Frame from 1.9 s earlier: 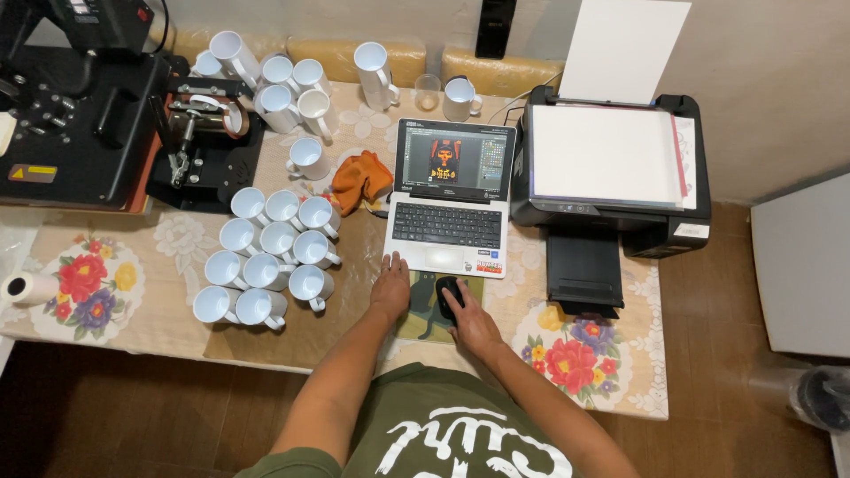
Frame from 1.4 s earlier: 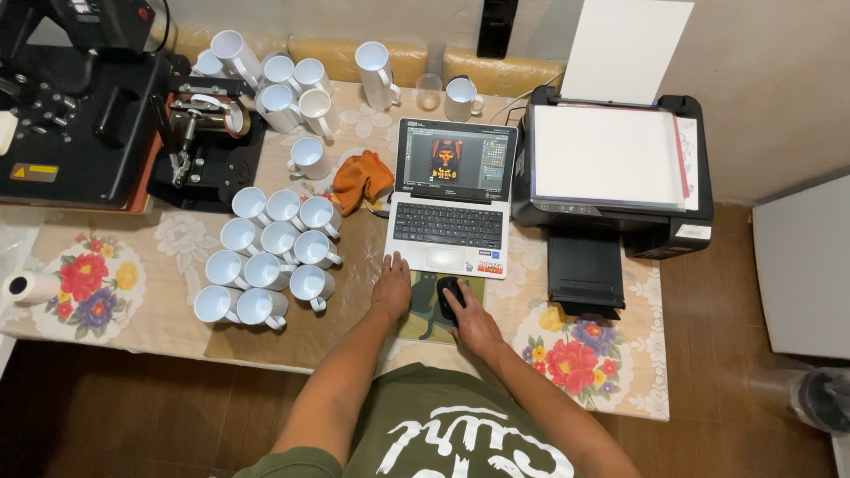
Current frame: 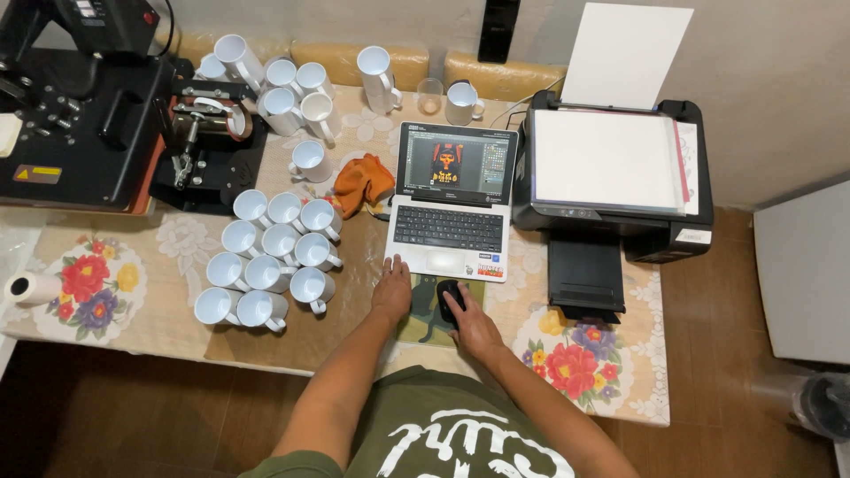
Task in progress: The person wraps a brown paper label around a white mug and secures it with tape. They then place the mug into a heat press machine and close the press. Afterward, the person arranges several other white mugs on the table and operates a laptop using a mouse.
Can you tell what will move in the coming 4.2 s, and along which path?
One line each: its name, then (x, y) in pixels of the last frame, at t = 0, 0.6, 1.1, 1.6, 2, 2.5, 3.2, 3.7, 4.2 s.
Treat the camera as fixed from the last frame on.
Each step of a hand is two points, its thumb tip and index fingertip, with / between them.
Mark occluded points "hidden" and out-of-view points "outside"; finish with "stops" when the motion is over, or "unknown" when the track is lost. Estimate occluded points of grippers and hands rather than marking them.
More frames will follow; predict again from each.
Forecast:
green mouse pad with black cat: (442, 311) (442, 311) (442, 311) (442, 311) (442, 311) (442, 311) (440, 309) (438, 310) (425, 309)
left hand: (398, 287)/(404, 265) (398, 286)/(403, 265) (399, 285)/(404, 265) (399, 286)/(404, 266) (399, 287)/(405, 266) (399, 284)/(404, 265) (412, 301)/(399, 292) (412, 292)/(401, 297) (388, 289)/(384, 289)
right hand: (452, 331)/(444, 290) (452, 331)/(444, 290) (452, 332)/(445, 290) (452, 332)/(445, 291) (453, 332)/(446, 290) (451, 334)/(458, 288) (455, 312)/(491, 284) (458, 310)/(490, 284) (447, 314)/(475, 287)

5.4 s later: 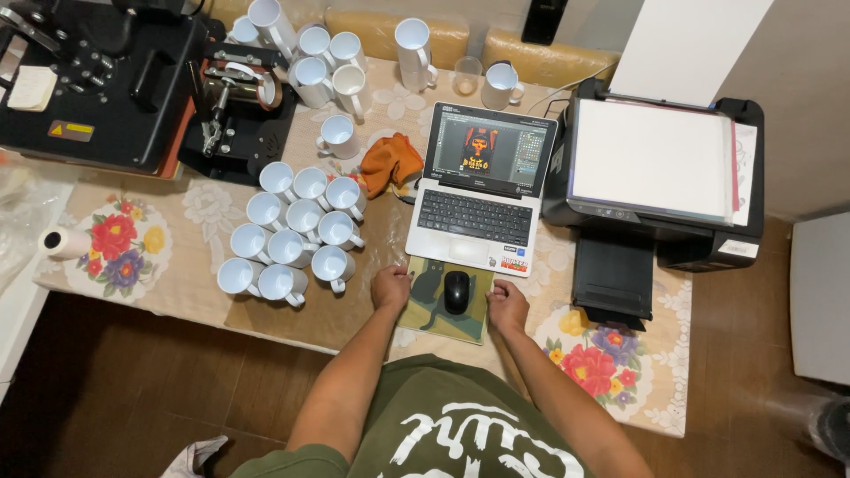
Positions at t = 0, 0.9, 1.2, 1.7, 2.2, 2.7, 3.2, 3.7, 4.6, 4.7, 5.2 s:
black computer mouse: (457, 292) (457, 292) (453, 293) (443, 292) (428, 289) (425, 290) (429, 285) (436, 281) stops
left hand: (409, 277)/(407, 271) (411, 282)/(407, 275) (421, 294)/(418, 275) (416, 310)/(419, 288) (394, 326)/(410, 300) (399, 331)/(403, 309) (410, 328)/(401, 312) (409, 312)/(403, 298) stops
right hand: (488, 295)/(494, 282) (481, 301)/(486, 283) (445, 310)/(444, 279) (450, 315)/(446, 284) (448, 314)/(449, 281) (442, 315)/(447, 282) (440, 313)/(446, 280) (436, 323)/(447, 274) stops

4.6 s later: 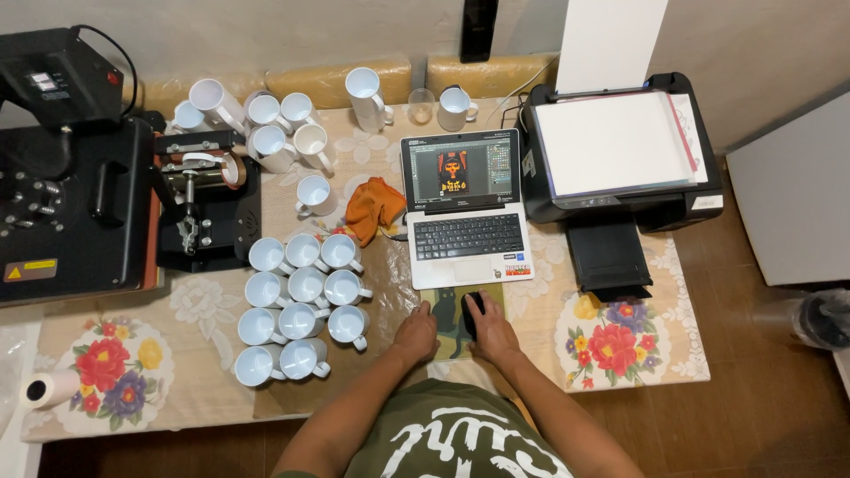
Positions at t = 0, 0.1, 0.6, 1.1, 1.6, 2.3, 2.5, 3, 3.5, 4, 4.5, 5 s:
left hand: (437, 344)/(427, 330) (437, 344)/(427, 331) (438, 346)/(428, 328) (438, 346)/(428, 328) (438, 347)/(428, 328) (439, 349)/(429, 329) (437, 317)/(430, 307) (443, 279)/(438, 252) (450, 260)/(442, 243) (457, 260)/(442, 244) stops

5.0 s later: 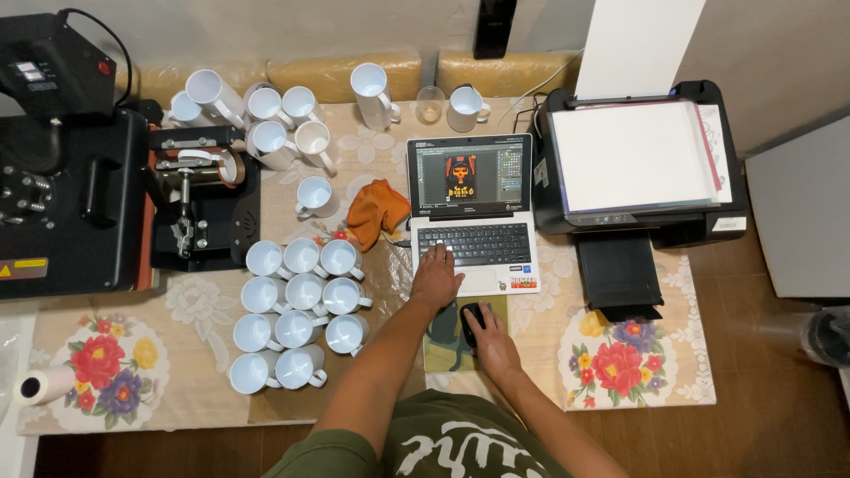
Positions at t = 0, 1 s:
left hand: (465, 275)/(448, 255) (443, 294)/(431, 271)

